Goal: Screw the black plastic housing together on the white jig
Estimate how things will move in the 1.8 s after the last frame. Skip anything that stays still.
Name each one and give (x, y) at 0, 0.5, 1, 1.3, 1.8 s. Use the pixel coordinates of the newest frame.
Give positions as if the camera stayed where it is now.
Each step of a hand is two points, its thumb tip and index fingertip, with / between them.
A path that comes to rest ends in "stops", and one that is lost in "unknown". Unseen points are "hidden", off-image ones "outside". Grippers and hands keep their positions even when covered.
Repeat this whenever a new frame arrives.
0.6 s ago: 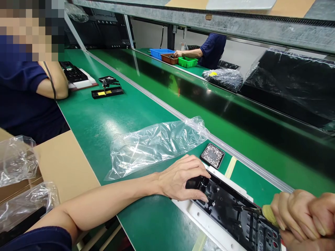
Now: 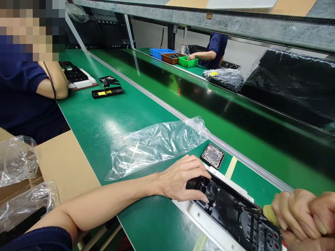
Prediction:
right hand: outside/(302, 204) (334, 202)/(297, 203) (325, 198)/(292, 202) (321, 198)/(291, 201) (315, 195)/(288, 201)

